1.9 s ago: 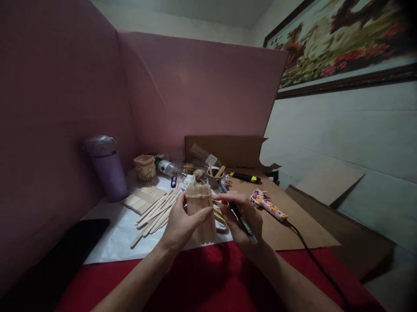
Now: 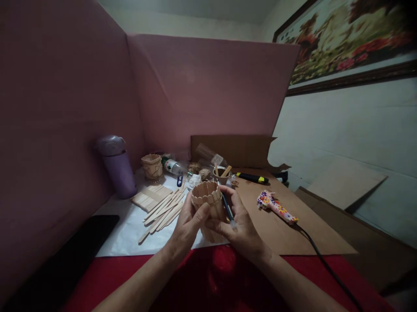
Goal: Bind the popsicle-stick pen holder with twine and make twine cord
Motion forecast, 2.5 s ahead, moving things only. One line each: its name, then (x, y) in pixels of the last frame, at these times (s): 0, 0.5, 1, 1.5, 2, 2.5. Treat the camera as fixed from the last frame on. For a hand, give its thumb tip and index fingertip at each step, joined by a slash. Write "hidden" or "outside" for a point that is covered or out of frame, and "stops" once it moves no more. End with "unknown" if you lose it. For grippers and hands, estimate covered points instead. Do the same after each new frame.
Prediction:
popsicle-stick pen holder: (208, 208) (210, 210) (213, 214) (214, 211) (219, 206) (219, 207)
dark ballpoint pen: (227, 208) (230, 207) (234, 206) (234, 205) (242, 204) (241, 205)
left hand: (205, 203)/(208, 189) (208, 203)/(209, 187) (201, 195)/(209, 185) (194, 189)/(199, 183) (156, 162)/(156, 159) (154, 166)/(158, 161)
right hand: (207, 223)/(217, 188) (207, 222)/(216, 188) (211, 216)/(217, 188) (212, 212)/(219, 187) (218, 207)/(227, 185) (217, 212)/(227, 186)

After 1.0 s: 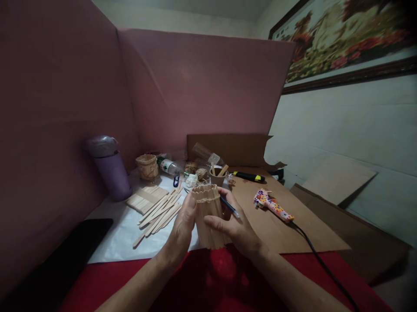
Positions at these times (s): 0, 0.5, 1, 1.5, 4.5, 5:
popsicle-stick pen holder: (209, 217) (210, 213) (216, 208) (215, 209) (215, 205) (215, 205)
dark ballpoint pen: (230, 207) (230, 207) (238, 205) stops
small woven twine basket: (147, 167) (147, 167) (149, 165) (150, 167) (156, 164) (157, 166)
left hand: (196, 197)/(205, 186) (189, 191)/(195, 184) (151, 163)/(151, 159) (149, 167)/(153, 161) (159, 165)/(155, 165) (152, 168)/(156, 166)
right hand: (207, 218)/(213, 189) (208, 214)/(215, 188) (214, 209)/(224, 185) (213, 214)/(224, 186) stops

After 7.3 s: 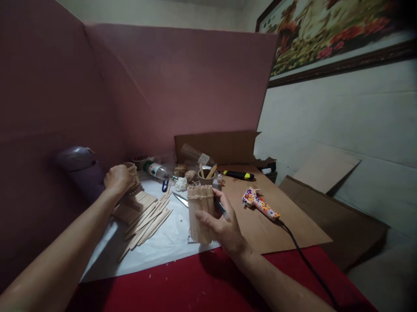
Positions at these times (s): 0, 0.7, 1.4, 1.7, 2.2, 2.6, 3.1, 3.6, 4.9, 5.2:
popsicle-stick pen holder: (202, 213) (200, 218) (201, 220) (201, 220) (199, 220) (198, 221) (198, 221) (200, 221) (200, 217) (201, 217)
dark ballpoint pen: (222, 209) (218, 211) (217, 208) (216, 209) (212, 210) (212, 211) (213, 210) stops
right hand: (198, 213)/(208, 190) (195, 224)/(203, 192) (195, 220)/(202, 192) (195, 218)/(202, 194) (193, 220)/(201, 195) (192, 222)/(199, 196) (192, 222)/(199, 196) (196, 216)/(200, 196) (195, 216)/(203, 193) (195, 218)/(203, 192)

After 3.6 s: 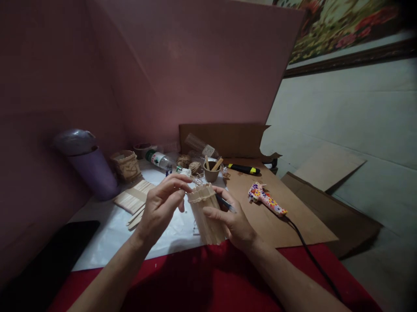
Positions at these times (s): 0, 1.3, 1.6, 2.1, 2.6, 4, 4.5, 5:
popsicle-stick pen holder: (208, 214) (210, 211) (211, 211) (209, 213) (209, 207) (176, 189) (189, 204) (177, 209)
dark ballpoint pen: (225, 203) (227, 202) (227, 203) (225, 204) (229, 202) (236, 198) (252, 186) (226, 189)
left hand: (185, 190)/(191, 193) (199, 199)/(201, 200) (197, 199)/(200, 203) (196, 199)/(198, 206) (193, 194)/(190, 184) (187, 189)/(176, 172) (196, 203)/(189, 190) (176, 181)/(170, 175)
right hand: (205, 209)/(208, 188) (205, 209)/(212, 185) (205, 211)/(213, 185) (203, 212)/(210, 187) (206, 210)/(214, 183) (220, 190)/(217, 185) (238, 179)/(234, 175) (226, 193)/(218, 189)

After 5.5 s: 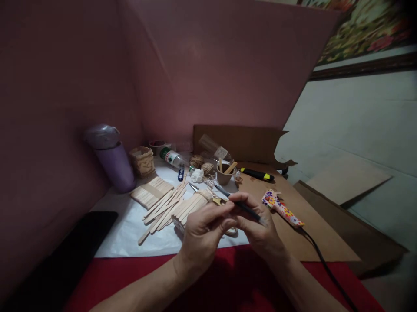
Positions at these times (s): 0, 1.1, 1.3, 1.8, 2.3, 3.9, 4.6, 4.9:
popsicle-stick pen holder: (192, 209) (192, 209) (192, 209) (192, 209) (192, 209) (192, 209) (206, 202) (223, 211)
dark ballpoint pen: (242, 206) (271, 210) (268, 209) (256, 211) (250, 214) (167, 176) (168, 171) (168, 171)
left hand: (234, 221)/(236, 206) (230, 218)/(234, 214) (229, 217)/(236, 216) (230, 220)/(239, 217) (233, 228)/(240, 224) (178, 168)/(176, 165) (214, 205)/(205, 181) (234, 215)/(225, 188)
right hand: (230, 217)/(232, 201) (280, 206)/(263, 208) (281, 204)/(262, 208) (259, 208)/(251, 210) (255, 206)/(246, 214) (265, 203)/(247, 204) (249, 200)/(238, 203) (239, 204)/(238, 195)

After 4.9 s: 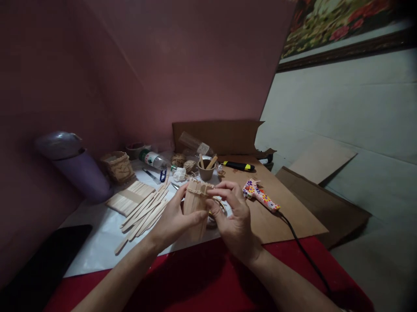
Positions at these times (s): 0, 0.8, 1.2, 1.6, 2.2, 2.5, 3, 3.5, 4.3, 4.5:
popsicle-stick pen holder: (196, 209) (193, 216) (172, 197) (166, 192) (164, 198) (167, 205) (170, 203) stops
gold-handled scissors: (214, 211) (214, 211) (198, 206) (195, 201) (213, 201) (232, 207) (227, 222) stops
left hand: (207, 211)/(200, 185) (203, 216)/(196, 188) (178, 190)/(174, 182) (172, 187)/(168, 180) (168, 194)/(171, 179) (181, 204)/(173, 180) (184, 200)/(162, 176) (188, 200)/(161, 175) stops
right hand: (211, 199)/(209, 191) (210, 205)/(212, 208) (212, 209)/(207, 210) (207, 213)/(202, 200) (210, 227)/(222, 219) (230, 239)/(235, 230) (228, 253)/(226, 230) (227, 247)/(222, 226) (237, 241)/(228, 231) (233, 240)/(232, 231)

